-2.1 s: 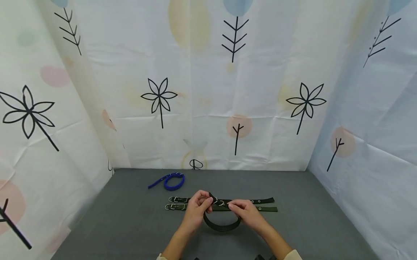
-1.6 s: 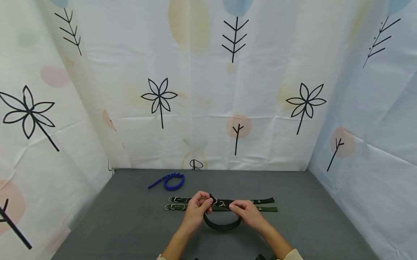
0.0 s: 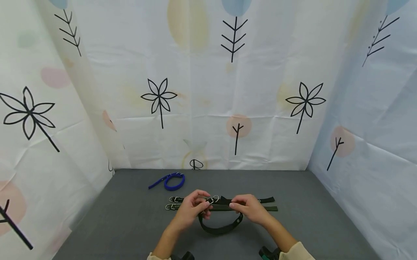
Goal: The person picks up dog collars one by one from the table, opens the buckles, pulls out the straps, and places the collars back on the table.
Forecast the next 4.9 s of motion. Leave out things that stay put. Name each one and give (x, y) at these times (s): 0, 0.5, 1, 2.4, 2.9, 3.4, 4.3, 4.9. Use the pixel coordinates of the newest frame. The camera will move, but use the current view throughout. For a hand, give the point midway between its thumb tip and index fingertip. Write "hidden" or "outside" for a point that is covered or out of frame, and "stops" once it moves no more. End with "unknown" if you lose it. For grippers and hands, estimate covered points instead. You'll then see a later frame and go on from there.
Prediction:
dark green dog collar: (220, 230) (217, 233) (220, 220) (221, 215) stops
left hand: (209, 202) (199, 200) (181, 196) (171, 213) (170, 214) (170, 214) (164, 189) (165, 184)
right hand: (230, 208) (245, 197) (267, 198) (274, 217) (274, 218) (273, 216) (262, 208) (263, 211)

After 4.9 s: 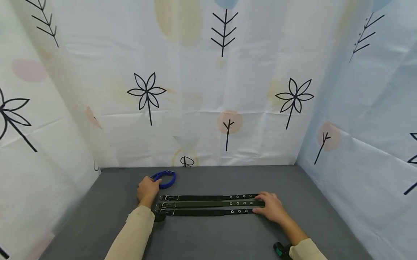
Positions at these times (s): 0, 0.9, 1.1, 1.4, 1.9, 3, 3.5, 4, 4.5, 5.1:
blue dog collar: (165, 181) (166, 187) (167, 188) (170, 186) (178, 187) (203, 202) (209, 207) (214, 210) stops
left hand: (154, 183) (152, 187) (154, 186) (158, 184) (167, 185) (193, 198) (199, 201) (205, 205) (206, 205) (210, 201)
right hand: (254, 206) (253, 206) (253, 206) (253, 207) (253, 206) (252, 207) (235, 203) (222, 202) (219, 202) (215, 204)

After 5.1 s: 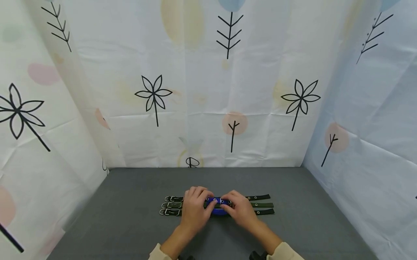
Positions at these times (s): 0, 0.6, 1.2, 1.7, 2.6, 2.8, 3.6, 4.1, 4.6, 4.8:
blue dog collar: (218, 209) (215, 205) (217, 211) (217, 212) (215, 217) (215, 218) (215, 213) stops
right hand: (219, 205) (217, 207) (217, 207) (219, 204) (221, 201) (222, 200) (219, 203) (225, 196) (227, 190) (222, 193)

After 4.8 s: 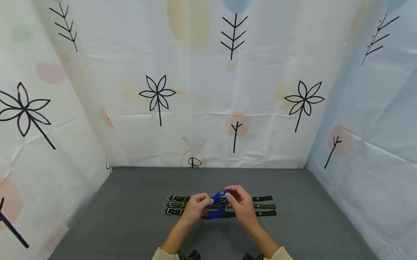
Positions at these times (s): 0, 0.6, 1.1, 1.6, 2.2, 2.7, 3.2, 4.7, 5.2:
blue dog collar: (216, 213) (216, 214) (221, 221) (219, 211) (221, 208) (221, 211) (219, 211) (216, 220) (218, 221)
left hand: (210, 205) (210, 206) (217, 206) (222, 204) (219, 205) (218, 206) (217, 206) (211, 196) (211, 195)
right hand: (224, 193) (227, 194) (231, 188) (230, 189) (226, 194) (228, 192) (230, 192) (221, 195) (222, 197)

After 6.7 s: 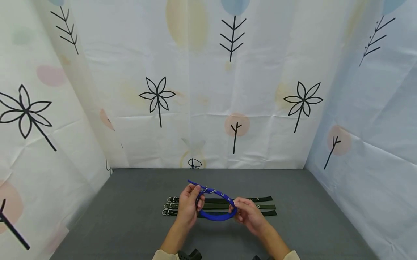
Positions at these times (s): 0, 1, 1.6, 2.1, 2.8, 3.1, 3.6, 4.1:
blue dog collar: (218, 217) (218, 228) (218, 224) (219, 227) (225, 209) (228, 191) (224, 186) (221, 192)
left hand: (198, 189) (209, 199) (205, 197) (202, 198) (186, 189) (178, 183) (172, 182) (172, 189)
right hand: (232, 207) (223, 204) (232, 209) (236, 201) (263, 178) (275, 173) (270, 183) (264, 193)

